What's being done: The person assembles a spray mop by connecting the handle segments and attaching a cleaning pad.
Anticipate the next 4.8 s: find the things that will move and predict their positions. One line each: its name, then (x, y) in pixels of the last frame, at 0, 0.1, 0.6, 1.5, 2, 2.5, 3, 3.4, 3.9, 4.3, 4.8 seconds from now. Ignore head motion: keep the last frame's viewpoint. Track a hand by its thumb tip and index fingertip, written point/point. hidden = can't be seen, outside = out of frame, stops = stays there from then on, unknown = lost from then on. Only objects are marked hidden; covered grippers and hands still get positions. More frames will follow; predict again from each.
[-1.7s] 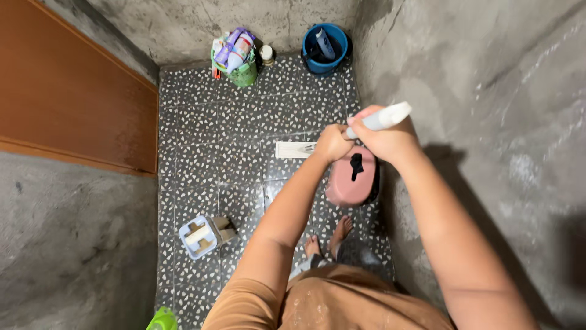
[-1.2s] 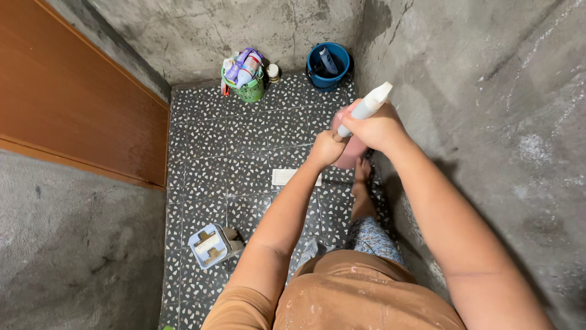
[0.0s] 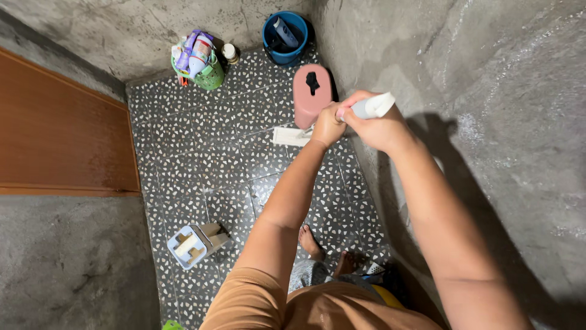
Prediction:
flat mop with metal pole and white grip: (338, 117) (336, 123) (346, 142) (269, 178) (222, 200) (192, 267) (224, 314) outside outside outside outside
left hand: (349, 114)/(348, 110) (347, 119)/(346, 115) (357, 135)/(355, 139) (290, 174)/(293, 168) (241, 190)/(242, 190) (211, 237)/(201, 231) (239, 285)/(242, 283) outside outside outside outside
right hand: (341, 114)/(343, 114) (337, 122)/(340, 122) (345, 127)/(348, 131) (239, 160)/(257, 159) (176, 202)/(191, 191) (152, 296)/(154, 281) outside outside outside outside outside

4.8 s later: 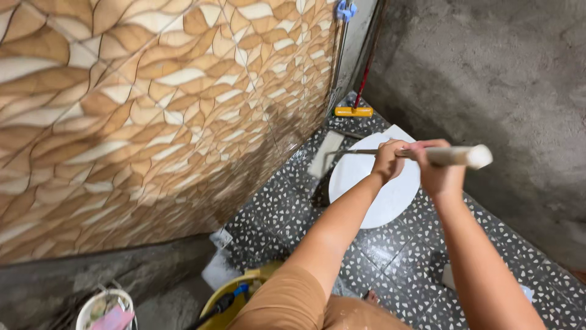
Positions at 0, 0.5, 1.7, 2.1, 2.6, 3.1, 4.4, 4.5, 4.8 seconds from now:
flat mop with metal pole and white grip: (401, 153) (378, 128) (306, 216) (372, 236) (334, 258) (330, 268) (365, 272) (379, 277) outside
left hand: (403, 148)/(409, 149) (389, 126)/(397, 124) (307, 203)/(310, 196) (368, 225)/(370, 226) (330, 253)/(332, 240) (334, 253)/(336, 240) (364, 264)/(370, 243) (377, 279)/(380, 255) outside/(456, 321)
right hand: (410, 146)/(418, 148) (379, 126)/(382, 125) (309, 222)/(312, 218) (385, 239)/(385, 238) (360, 260)/(357, 259) (363, 267)/(358, 268) (358, 277)/(364, 267) (372, 286)/(379, 277) outside

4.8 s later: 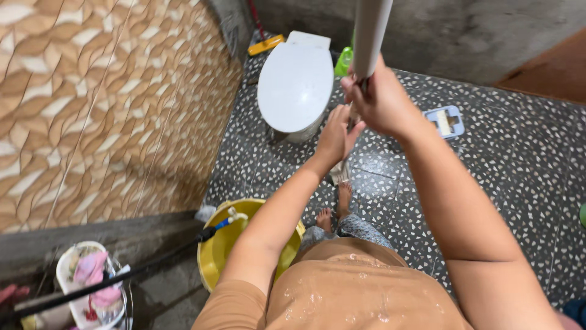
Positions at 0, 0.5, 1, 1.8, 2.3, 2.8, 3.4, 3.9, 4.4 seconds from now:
flat mop with metal pole and white grip: (354, 108) (553, 100) outside outside outside outside outside outside outside
mop wringer bucket with light blue lid: (441, 123) (441, 123) (441, 123) (441, 123) (441, 123) (441, 123) (441, 123) (450, 123) (464, 112)
left hand: (362, 126)/(355, 116) (505, 123)/(514, 97) outside outside (518, 86)/(530, 59) (503, 79)/(510, 57) (483, 92)/(487, 74) (528, 78)/(533, 60) outside
right hand: (346, 82)/(356, 72) outside outside outside (563, 67)/(578, 54) outside (568, 69)/(581, 59) (570, 55)/(579, 45) outside

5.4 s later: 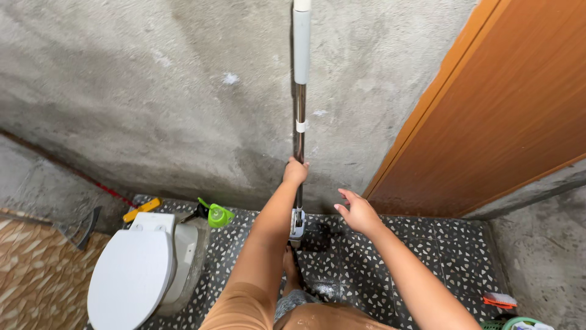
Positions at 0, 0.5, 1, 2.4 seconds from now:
flat mop with metal pole and white grip: (300, 128) (283, 156) (261, 142) (261, 142)
left hand: (306, 163)/(292, 160) (294, 176)/(275, 172) (205, 218)/(206, 205) outside
right hand: (337, 206)/(341, 190) (286, 206)/(288, 191) (244, 208)/(251, 192) outside/(277, 322)

